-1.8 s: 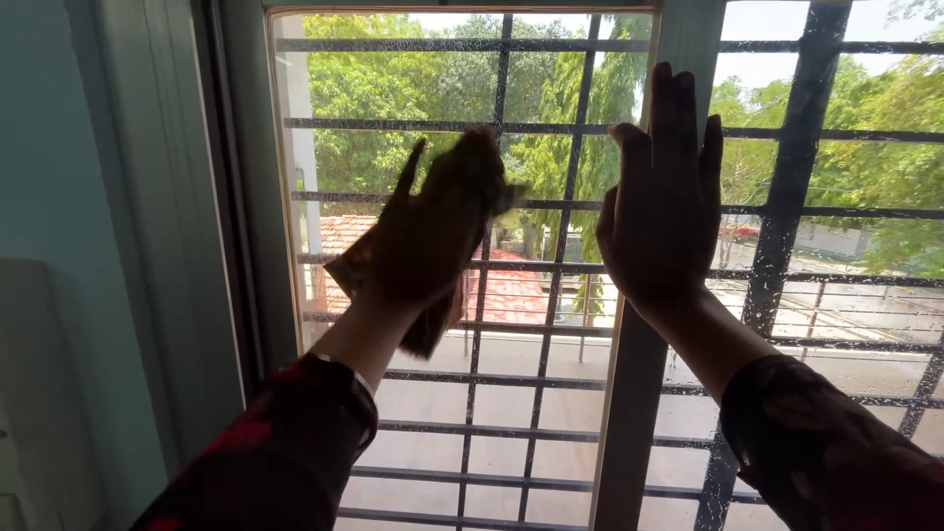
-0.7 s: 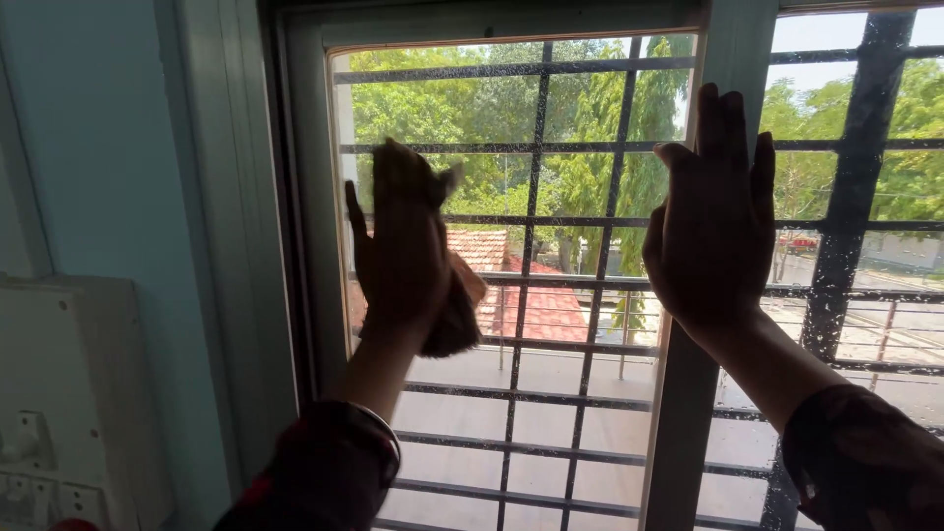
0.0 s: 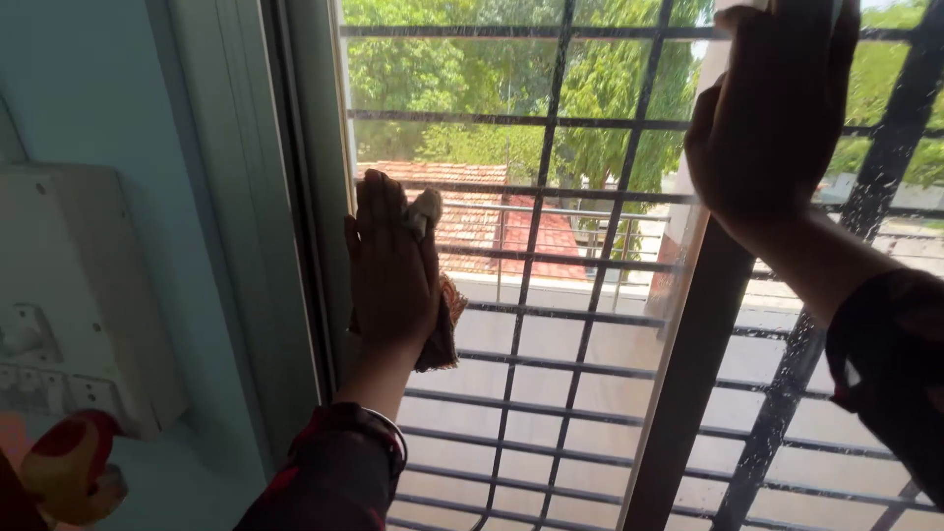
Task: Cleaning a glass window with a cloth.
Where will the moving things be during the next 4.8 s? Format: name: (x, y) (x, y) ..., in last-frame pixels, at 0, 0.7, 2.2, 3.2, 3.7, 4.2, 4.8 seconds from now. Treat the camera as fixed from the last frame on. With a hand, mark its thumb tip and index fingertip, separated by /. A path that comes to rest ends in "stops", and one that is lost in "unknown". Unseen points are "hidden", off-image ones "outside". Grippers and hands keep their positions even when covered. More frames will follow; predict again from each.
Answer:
dark patterned cleaning cloth: (410, 273) (522, 237) outside (899, 396) outside outside outside
left hand: (428, 228)/(393, 179) (565, 173)/(520, 120) (850, 154)/(770, 163) (818, 168)/(781, 156) (822, 180)/(781, 165) (806, 171)/(779, 161) (819, 168)/(788, 155)
right hand: (748, 90)/(729, 45) (772, 103)/(749, 66) outside (838, 267)/(876, 214) (892, 164)/outside outside outside

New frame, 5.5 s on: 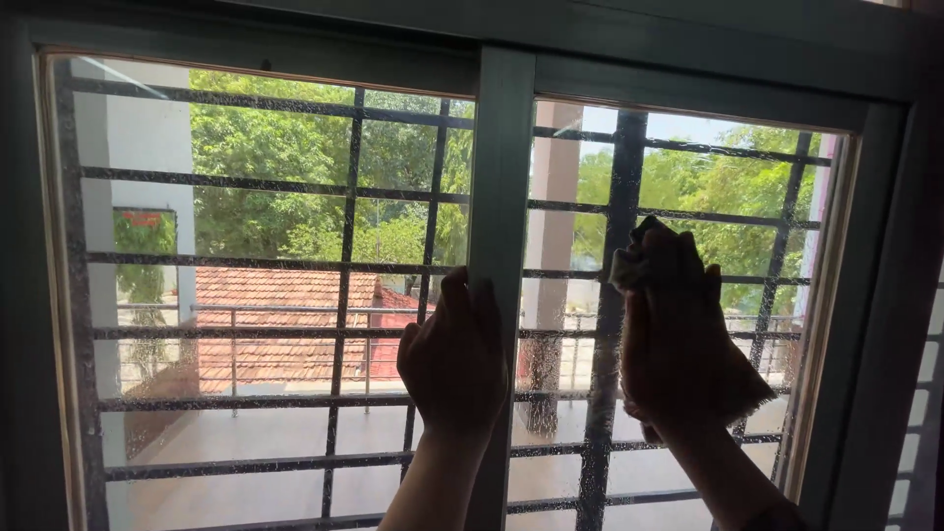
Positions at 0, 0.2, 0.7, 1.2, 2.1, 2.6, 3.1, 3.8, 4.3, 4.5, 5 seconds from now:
dark patterned cleaning cloth: (681, 327) (657, 260) (514, 311) (487, 517) (495, 523) (532, 246) (532, 301) (523, 340) (606, 341) (607, 329) (628, 296)
left hand: (486, 285)/(469, 274) (482, 283)/(469, 271) (427, 323)/(439, 310) (361, 398)/(364, 457) (398, 431)/(394, 431) (486, 347)/(438, 307) (484, 354)/(447, 321) (478, 333)/(431, 292) (470, 320)/(425, 278) (464, 301)/(421, 262) (508, 330)/(449, 274)
right hand: (629, 295)/(656, 249) (605, 214)/(598, 171) (440, 299)/(432, 255) (422, 422)/(414, 378) (438, 448)/(442, 386) (484, 251)/(497, 194) (471, 305)/(505, 226) (477, 337)/(486, 275) (547, 343)/(546, 276) (546, 320)/(559, 253) (564, 281)/(588, 208)

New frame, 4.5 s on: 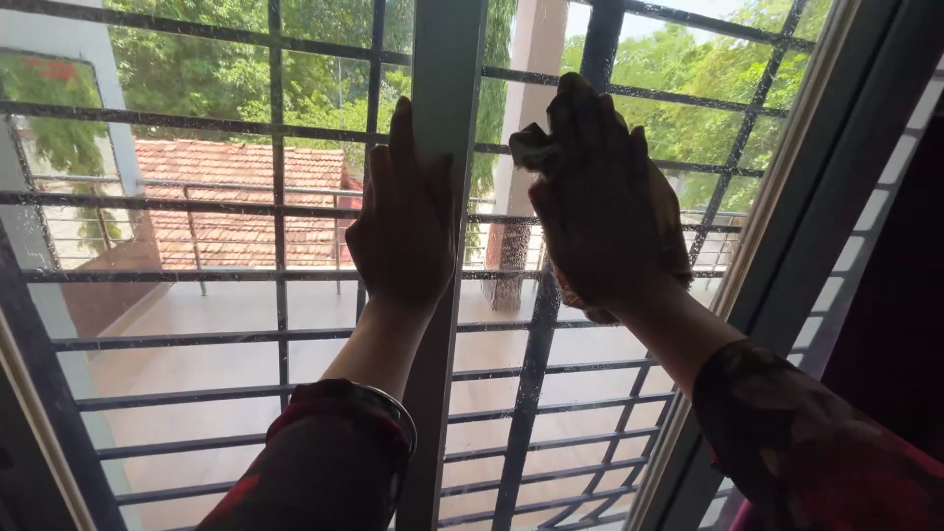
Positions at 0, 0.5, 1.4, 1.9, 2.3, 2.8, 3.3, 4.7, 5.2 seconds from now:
dark patterned cleaning cloth: (605, 199) (629, 165) (746, 75) outside outside (619, 60) (815, 8) (596, 201) (797, 166)
left hand: (447, 157)/(396, 102) (494, 198)/(429, 124) (513, 81)/outside (508, 83)/outside (511, 57)/outside (523, 53)/outside (533, 48)/outside (515, 54)/outside (503, 129)/(452, 54)
right hand: (538, 189)/(561, 107) (560, 145)/(598, 53) (694, 40)/outside outside outside (600, 14)/outside outside (550, 181)/(575, 111) (756, 132)/(770, 79)

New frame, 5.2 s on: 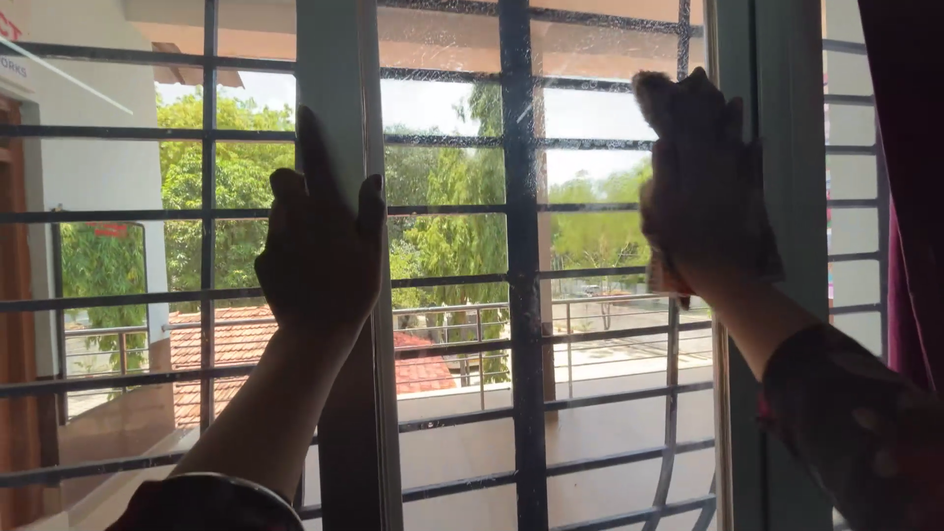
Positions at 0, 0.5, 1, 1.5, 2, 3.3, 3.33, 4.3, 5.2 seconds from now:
dark patterned cleaning cloth: (708, 184) (448, 287) (693, 288) (479, 391) (711, 330) (496, 441) (503, 440) (531, 411) (472, 454)
left hand: (373, 185)/(293, 115) (376, 203)/(279, 135) (375, 215)/(287, 138) (371, 216)/(292, 146) (365, 225)/(281, 153) (341, 384)/(324, 323) (336, 386)/(324, 324) (410, 381)/(371, 331) (433, 402)/(419, 364)
right hand: (656, 163)/(640, 109) (413, 266)/(409, 191) (660, 256)/(668, 204) (419, 370)/(397, 306) (661, 302)/(677, 247) (441, 441)/(428, 377) (447, 440)/(436, 375) (509, 378)/(508, 327) (525, 376)/(509, 369)

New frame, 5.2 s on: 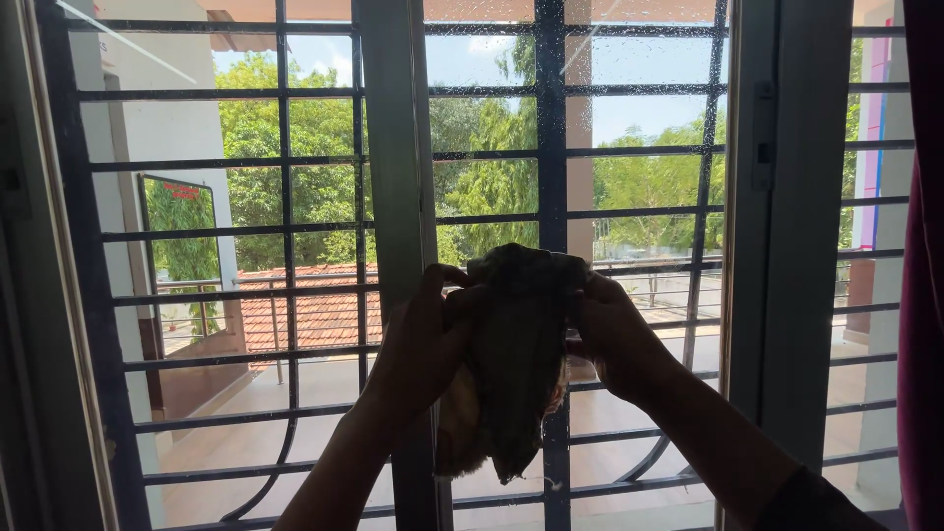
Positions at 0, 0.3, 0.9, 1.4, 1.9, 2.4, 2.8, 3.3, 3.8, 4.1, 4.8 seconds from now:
dark patterned cleaning cloth: (509, 354) (514, 358) (515, 351) (430, 280) (496, 316) (449, 260) (482, 334) (539, 325) (606, 250) (564, 288) (571, 336)
left hand: (476, 308)/(464, 278) (461, 309)/(451, 284) (484, 317)/(465, 312) (532, 289)/(521, 245) (591, 347)/(592, 310) (556, 284)/(535, 220) (566, 358)/(571, 311) (550, 229)/(552, 213) (416, 275)/(352, 254) (411, 285)/(361, 262) (420, 406)/(364, 362)
right hand: (557, 293)/(542, 289) (556, 284)/(540, 278) (524, 273)/(514, 283) (697, 238)/(749, 193) (700, 249)/(765, 201) (695, 263)/(751, 207) (668, 257)/(723, 208) (579, 212)/(550, 219) (574, 176)/(590, 180) (515, 250)/(514, 234) (539, 315)/(502, 299)

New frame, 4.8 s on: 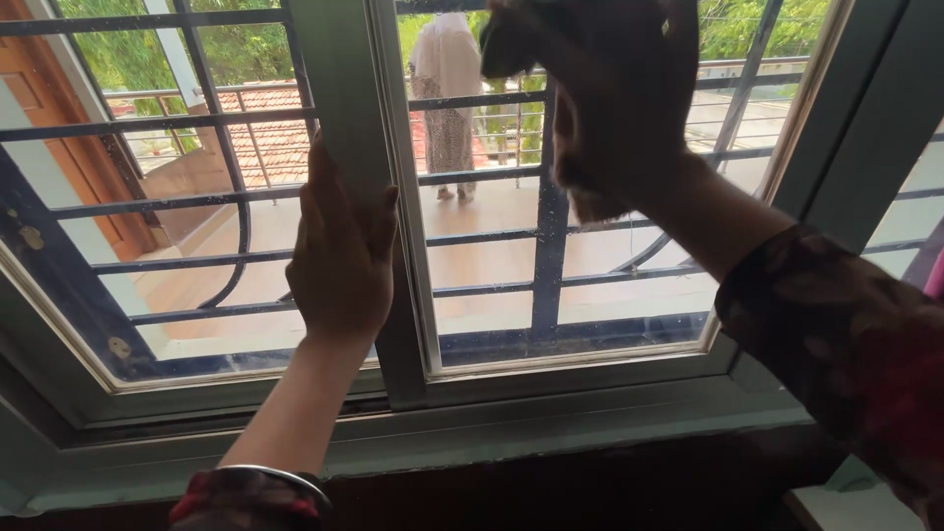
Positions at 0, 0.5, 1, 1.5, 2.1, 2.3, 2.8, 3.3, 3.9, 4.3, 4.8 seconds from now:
dark patterned cleaning cloth: (590, 96) (521, 326) (590, 49) (556, 302) (507, 285) (566, 289) (579, 148) outside (584, 22) (529, 180) outside
left hand: (394, 194)/(313, 133) (375, 195)/(325, 169) (374, 200)/(338, 187) (377, 201)/(338, 183) (518, 186)/(461, 151) (521, 182)/(494, 172) (423, 114)/(434, 84) outside (370, 81)/(287, 27) (367, 106)/(286, 36) (367, 107)/(290, 38)
right hand: (548, 68)/(498, 39) (499, 316)/(459, 298) (568, 17)/outside (515, 297)/(481, 283) (509, 191)/(508, 177) (517, 187)/(509, 176) (649, 55)/(643, 39) outside (490, 18)/(498, 15) (455, 233)/(434, 210) outside

